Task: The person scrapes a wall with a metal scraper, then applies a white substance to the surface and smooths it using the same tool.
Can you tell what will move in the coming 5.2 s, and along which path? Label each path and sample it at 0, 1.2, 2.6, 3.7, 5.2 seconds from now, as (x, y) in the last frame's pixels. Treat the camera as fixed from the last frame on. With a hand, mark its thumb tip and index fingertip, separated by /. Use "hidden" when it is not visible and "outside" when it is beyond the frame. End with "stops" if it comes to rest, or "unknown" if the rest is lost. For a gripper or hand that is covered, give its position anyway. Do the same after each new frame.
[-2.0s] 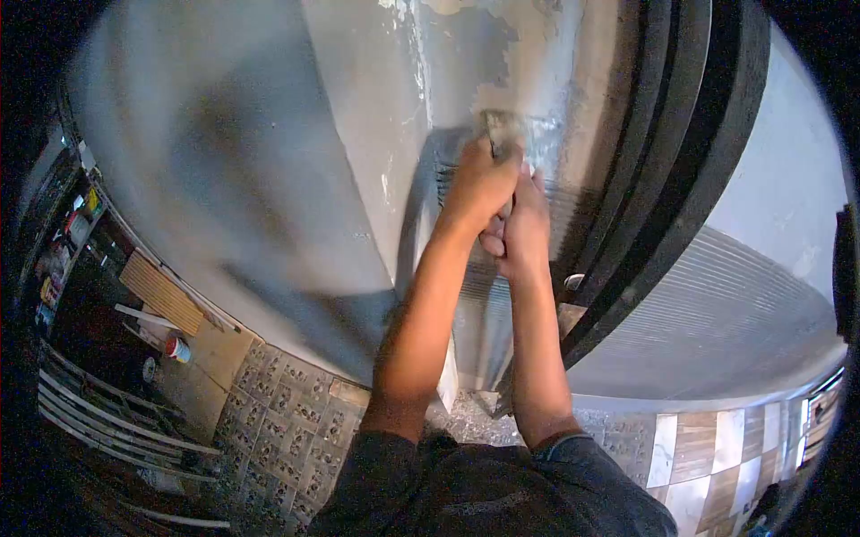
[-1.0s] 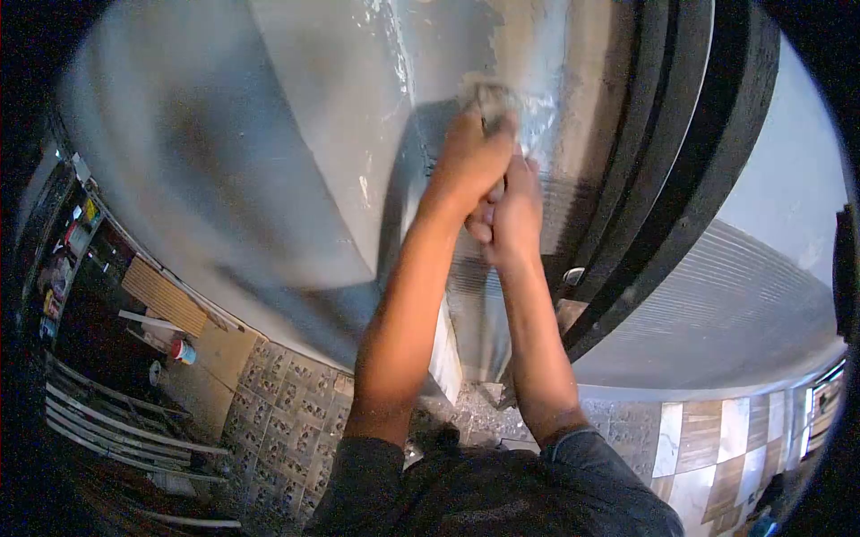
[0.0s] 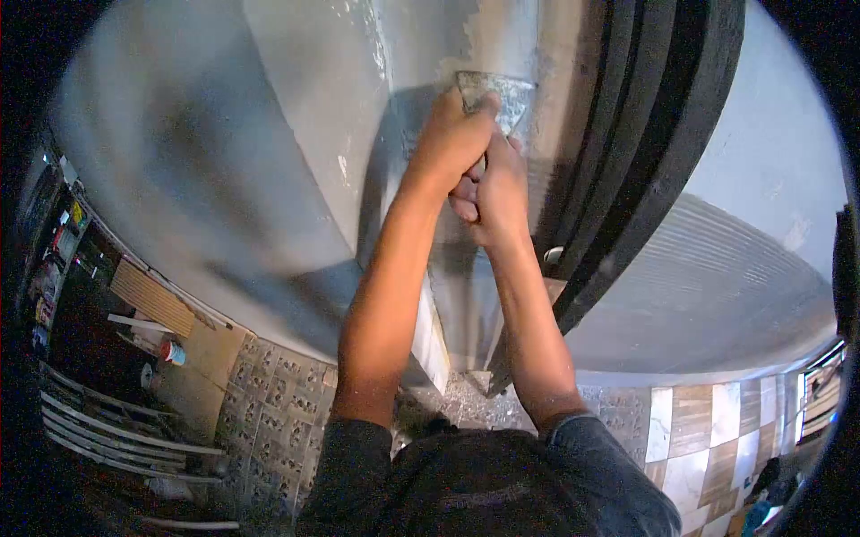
metal scraper: (503, 107) (493, 130) (446, 304) (458, 306) (470, 313)
left hand: (492, 92)/(479, 95) (484, 117)/(481, 120) (438, 297)/(460, 301) (448, 295)/(466, 303) (458, 299)/(480, 298)
right hand: (492, 124)/(477, 151) (487, 149)/(471, 167) (449, 322)/(459, 309) (461, 333)/(457, 313) (471, 340)/(467, 331)

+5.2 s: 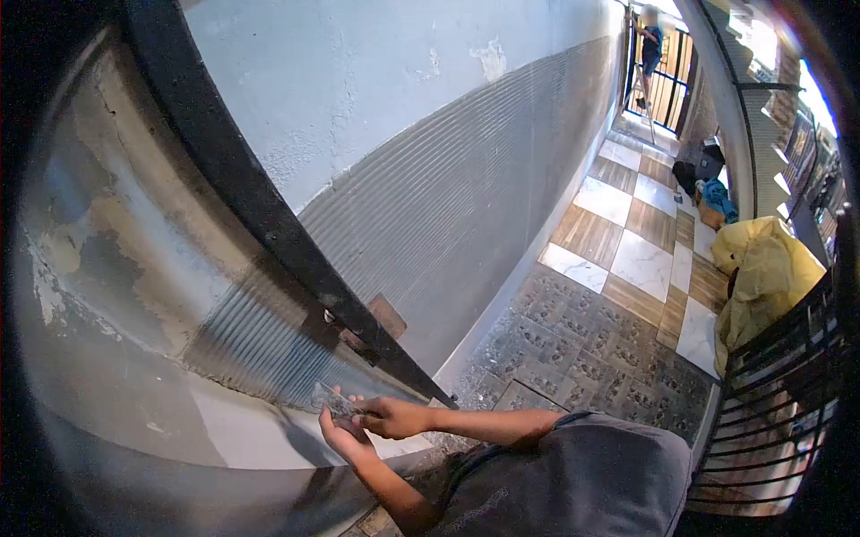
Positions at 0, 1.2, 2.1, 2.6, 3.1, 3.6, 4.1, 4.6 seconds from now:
metal scraper: (339, 405) (321, 393) (190, 297) (185, 295) (172, 285) (184, 288) (177, 293) (159, 284)
left hand: (323, 407)/(334, 389) (304, 404)/(318, 393) (164, 310)/(189, 292) (168, 284)/(179, 292) (159, 283)/(169, 284) (169, 289)/(177, 293) (161, 293)/(170, 287) (144, 289)/(156, 282)
right hand: (357, 421)/(351, 418) (334, 410)/(336, 416) (198, 311)/(208, 325) (186, 313)/(188, 326) (178, 310)/(185, 331) (189, 309)/(195, 329) (186, 311)/(193, 332) (176, 313)/(179, 323)

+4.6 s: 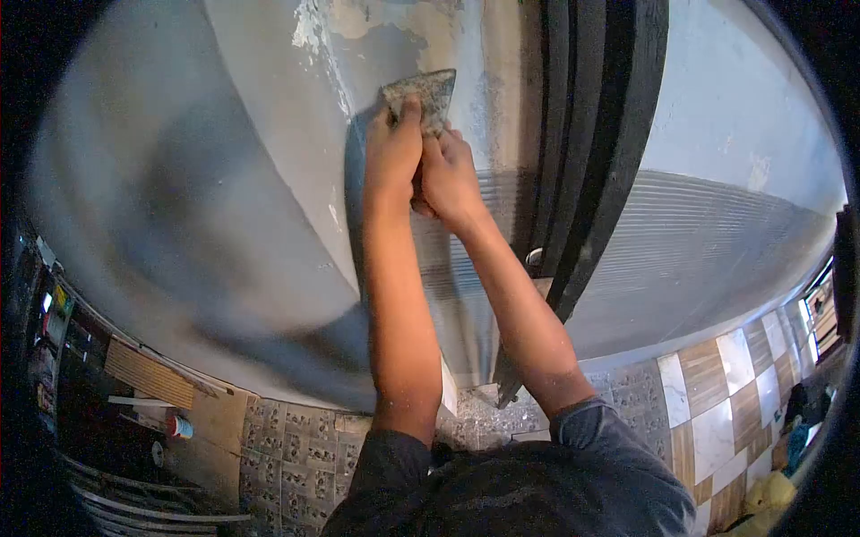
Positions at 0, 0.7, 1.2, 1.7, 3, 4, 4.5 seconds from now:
metal scraper: (429, 110) (442, 149) (446, 159) (435, 165) hidden (450, 286) (446, 286)
left hand: (417, 101)/(423, 107) (427, 132)/(427, 139) (427, 147)/(427, 151) (423, 151)/(421, 158) (406, 125)/(402, 138) (444, 273)/(453, 282) (439, 278)/(436, 281)
right hand: (426, 144)/(414, 153) (433, 170)/(421, 177) (445, 179)/(433, 192) (431, 194)/(414, 207) (420, 150)/(406, 176) (454, 314)/(458, 293) (449, 312)/(465, 288)

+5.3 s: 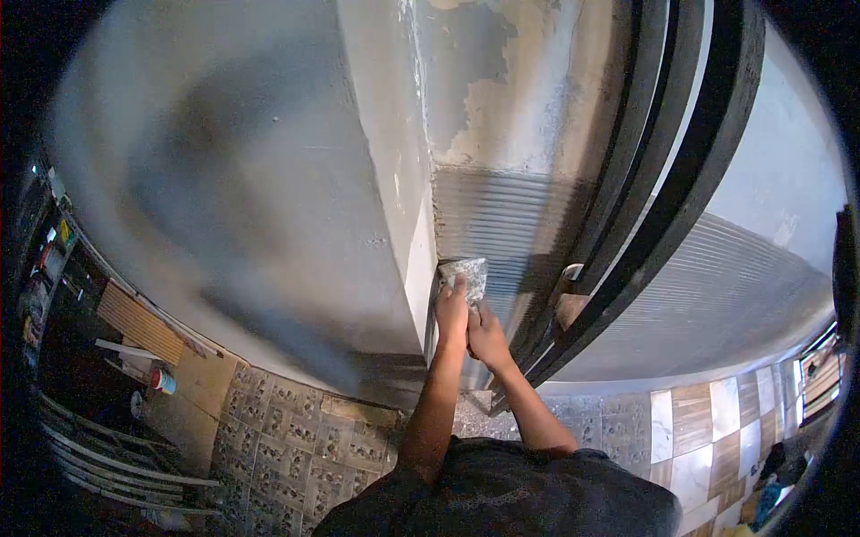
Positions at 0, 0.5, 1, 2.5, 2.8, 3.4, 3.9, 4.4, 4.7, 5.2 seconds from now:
metal scraper: (470, 286) (472, 287) (470, 293) (500, 155) (505, 151) (504, 153) (501, 144) (497, 154) (500, 160) (508, 160)
left hand: (462, 273)/(463, 283) (460, 276)/(460, 283) (459, 283)/(462, 291) (512, 145)/(474, 148) (500, 138)/(468, 145) (506, 142)/(468, 148) (507, 130)/(468, 140) (500, 136)/(465, 146) (501, 145)/(465, 160) (510, 142)/(478, 151)
right hand: (469, 309)/(469, 313) (471, 311)/(471, 320) (469, 317)/(465, 329) (515, 181)/(485, 180) (507, 180)/(468, 176) (504, 181)/(468, 187) (502, 175)/(468, 178) (501, 177)/(465, 187) (506, 183)/(469, 198) (516, 182)/(490, 206)

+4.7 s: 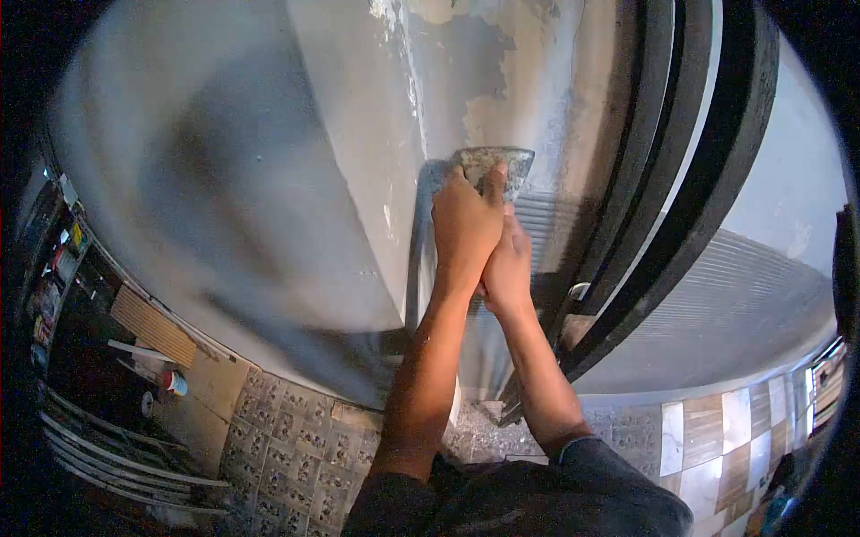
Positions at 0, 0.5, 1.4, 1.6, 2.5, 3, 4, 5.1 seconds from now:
metal scraper: (503, 179) (510, 179) (503, 219) (505, 220) (506, 224) (507, 226) stops
left hand: (502, 164)/(468, 178) (511, 161)/(481, 169) (488, 235)/(499, 252) (493, 239)/(506, 248) (492, 237)/(475, 231) (495, 239)/(487, 233) (493, 243)/(496, 250) (493, 242)/(494, 252)
right hand: (508, 202)/(471, 218) (518, 201)/(492, 226) (514, 239)/(488, 256) (515, 241)/(492, 261) (528, 239)/(504, 256) (525, 243)/(497, 257) stops

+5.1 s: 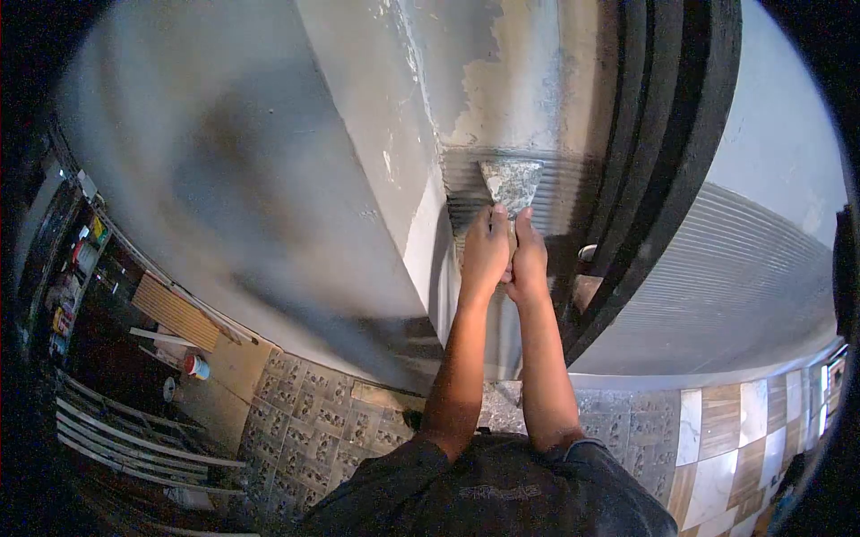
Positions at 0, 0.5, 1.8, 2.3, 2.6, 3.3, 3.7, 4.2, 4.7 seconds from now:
metal scraper: (512, 195) (510, 197) (511, 149) (504, 142) (488, 124) (497, 145) stops
left hand: (499, 203)/(502, 215) (494, 201)/(500, 203) (501, 149)/(497, 162) (499, 145)/(491, 157) (484, 127)/(481, 142) (490, 147)/(492, 164) (487, 149)/(490, 169) (486, 149)/(494, 161) (492, 154)/(492, 161)
right hand: (532, 208)/(506, 225) (520, 223)/(499, 228) (531, 169)/(498, 191) (519, 164)/(492, 175) (507, 145)/(483, 160) (511, 167)/(492, 185) (513, 165)/(491, 188) (514, 169)/(490, 191) (512, 170)/(487, 194)

